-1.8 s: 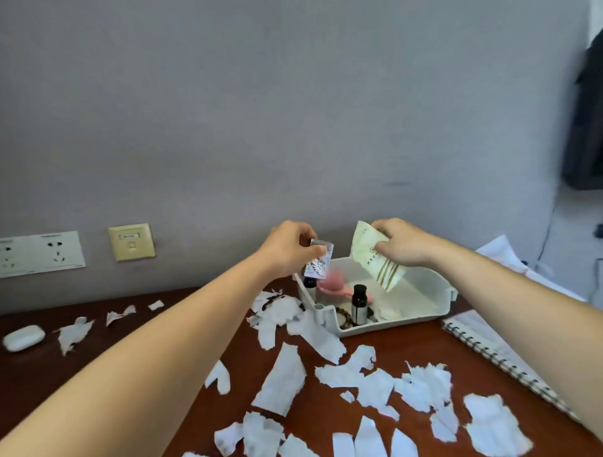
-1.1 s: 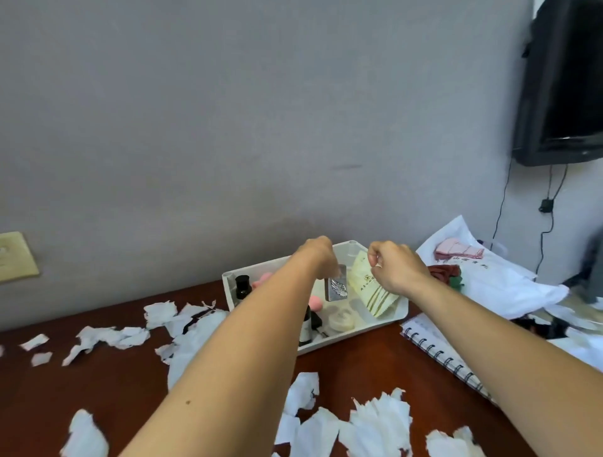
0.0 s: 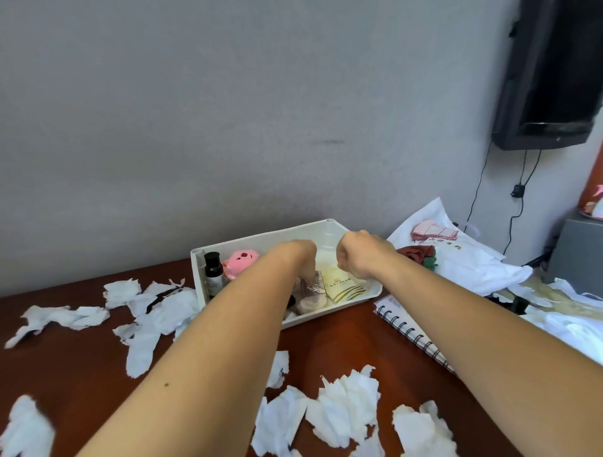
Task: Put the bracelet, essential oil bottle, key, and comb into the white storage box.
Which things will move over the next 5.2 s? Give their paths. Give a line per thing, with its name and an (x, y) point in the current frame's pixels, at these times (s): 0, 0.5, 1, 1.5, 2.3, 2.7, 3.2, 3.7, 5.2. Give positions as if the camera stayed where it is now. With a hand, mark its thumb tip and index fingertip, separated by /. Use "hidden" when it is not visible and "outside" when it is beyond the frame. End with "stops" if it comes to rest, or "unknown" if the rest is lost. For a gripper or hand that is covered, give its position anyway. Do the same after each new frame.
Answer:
keys with gourd charm: hidden hidden hidden hidden hidden outside outside outside (335, 247)
pink plush toy: hidden hidden hidden hidden hidden hidden outside outside (230, 243)
left hand: (314, 280)/(306, 268) (254, 262)/(242, 263) outside unknown
right hand: (343, 259)/(340, 258) (303, 246)/(295, 248) (51, 441)/(64, 410) unknown

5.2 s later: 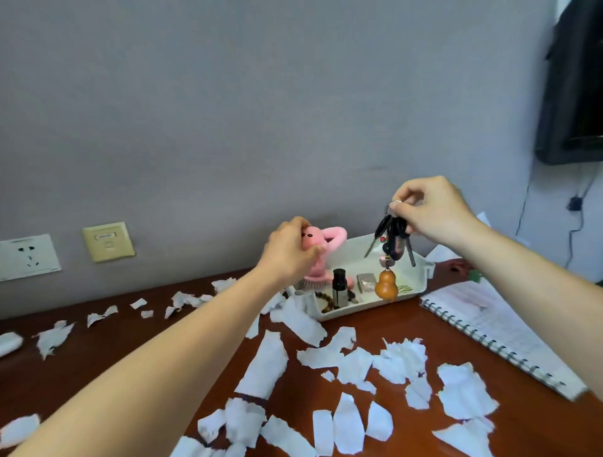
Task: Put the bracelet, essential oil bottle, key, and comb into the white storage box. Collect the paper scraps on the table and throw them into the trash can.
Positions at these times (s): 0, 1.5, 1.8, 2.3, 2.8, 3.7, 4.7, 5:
keys with gourd charm: (391, 247) (370, 261) stops
pink plush toy: (320, 245) (345, 262) (334, 260) stops
white earbud case: (9, 343) (9, 343) (9, 343) (9, 343) (9, 343) (9, 343) outside outside
left hand: (323, 245)/(311, 227) (341, 247)/(338, 248) (323, 240)/(317, 228) (210, 270)/(212, 244) outside outside outside outside
right hand: (394, 205)/(393, 211) (377, 253)/(372, 259) (360, 241)/(355, 247) (253, 269)/(255, 268) (94, 350)/(104, 341) outside outside outside

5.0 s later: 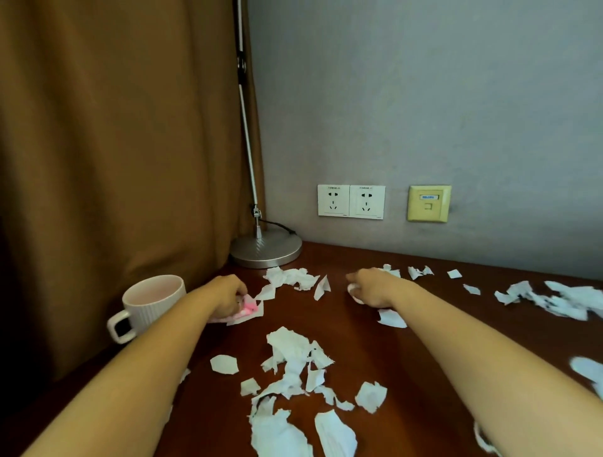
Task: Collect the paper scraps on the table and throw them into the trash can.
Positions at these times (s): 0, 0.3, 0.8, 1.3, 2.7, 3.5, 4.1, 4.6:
pink tissue pack: (240, 309) (242, 312) (259, 290) (429, 267) outside outside outside outside
white earbud case: (355, 292) (367, 304) (375, 307) (479, 290) outside outside outside outside
left hand: (236, 300)/(244, 290) (238, 309)/(236, 293) (266, 277)/(259, 279) (426, 241)/(404, 247) outside outside outside outside
right hand: (354, 285)/(349, 276) (360, 306)/(370, 308) (370, 308)/(363, 289) (470, 283)/(457, 265) outside outside outside outside

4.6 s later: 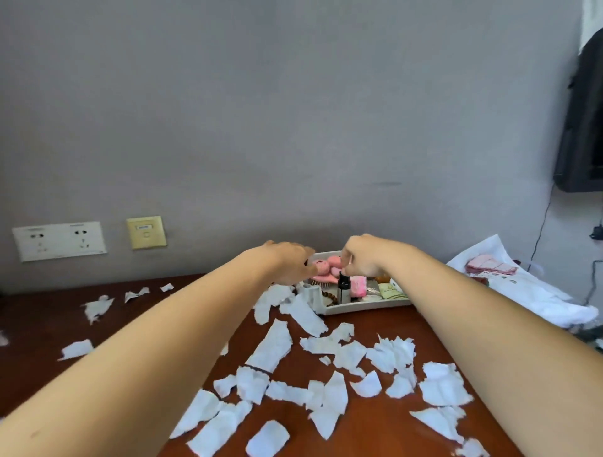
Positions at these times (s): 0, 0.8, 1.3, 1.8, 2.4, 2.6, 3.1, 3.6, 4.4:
bunch of white paper scraps: hidden (181, 421) (181, 421) (175, 404) (185, 386) (189, 382) (194, 370) (170, 352) (356, 382)
bunch of white paper scraps: hidden (260, 365) (260, 365) (244, 368) (227, 377) (228, 372) (237, 358) (243, 349) (439, 394)
left hand: (321, 266)/(312, 249) outside/(135, 426) outside/(132, 409) (170, 419)/(161, 385) (193, 397)/(191, 361) (193, 383)/(197, 370) (189, 368)/(189, 380) (159, 348)/(152, 382) (354, 367)/(336, 430)
right hand: (340, 270)/(341, 265) outside/(231, 411) (211, 446)/(228, 387) (205, 410)/(219, 365) (216, 380)/(213, 375) (216, 372)/(213, 369) (226, 354)/(230, 361) (246, 342)/(246, 344) (446, 382)/(455, 420)

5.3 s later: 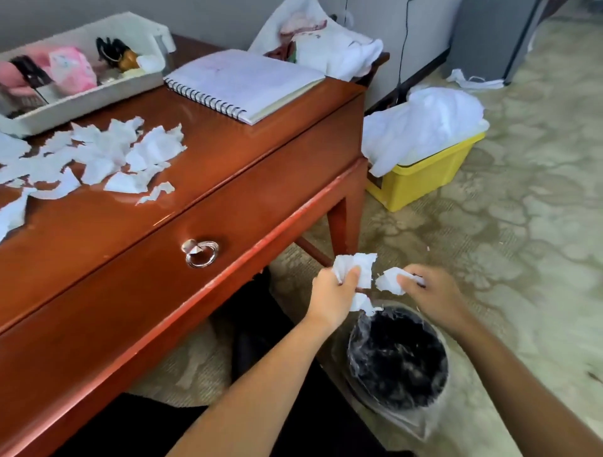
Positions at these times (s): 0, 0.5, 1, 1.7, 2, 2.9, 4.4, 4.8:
bunch of white paper scraps: (356, 276) (364, 314) (378, 335) (394, 349) stops
bunch of white paper scraps: (394, 280) (404, 339) (414, 358) (403, 349) stops
bunch of white paper scraps: (154, 148) (154, 148) (154, 148) (154, 148) (154, 148) (151, 160) (65, 153) (64, 151)
left hand: (355, 268)/(341, 293) (361, 311)/(363, 330) (379, 332)/(375, 343) (382, 334)/(377, 315) (363, 305)/(363, 280) outside outside outside
right hand: (398, 275)/(407, 293) (409, 337)/(416, 350) (414, 351)/(414, 360) (405, 329)/(406, 328) (391, 292)/(390, 285) (116, 198)/(126, 135) (41, 164)/(42, 149) (38, 142)/(47, 151)

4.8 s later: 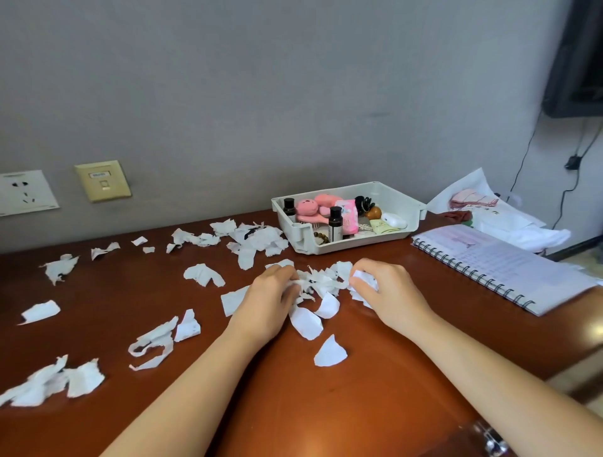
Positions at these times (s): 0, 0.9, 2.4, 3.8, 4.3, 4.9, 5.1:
bunch of white paper scraps: (294, 279) (361, 261) outside outside hidden hidden hidden
bunch of white paper scraps: (363, 285) (446, 257) outside outside hidden hidden hidden
small pile of white paper scraps: hidden (309, 326) (309, 326) (309, 326) (309, 326) (315, 320) (310, 310)
left hand: (296, 280)/(299, 274) (344, 232)/(348, 240) outside outside outside/(590, 369) (318, 360)/(274, 287) (327, 351)/(280, 278)
right hand: (352, 275)/(351, 281) (434, 226)/(439, 250) outside outside outside/(582, 351) (333, 340)/(334, 283) (316, 317)/(324, 267)

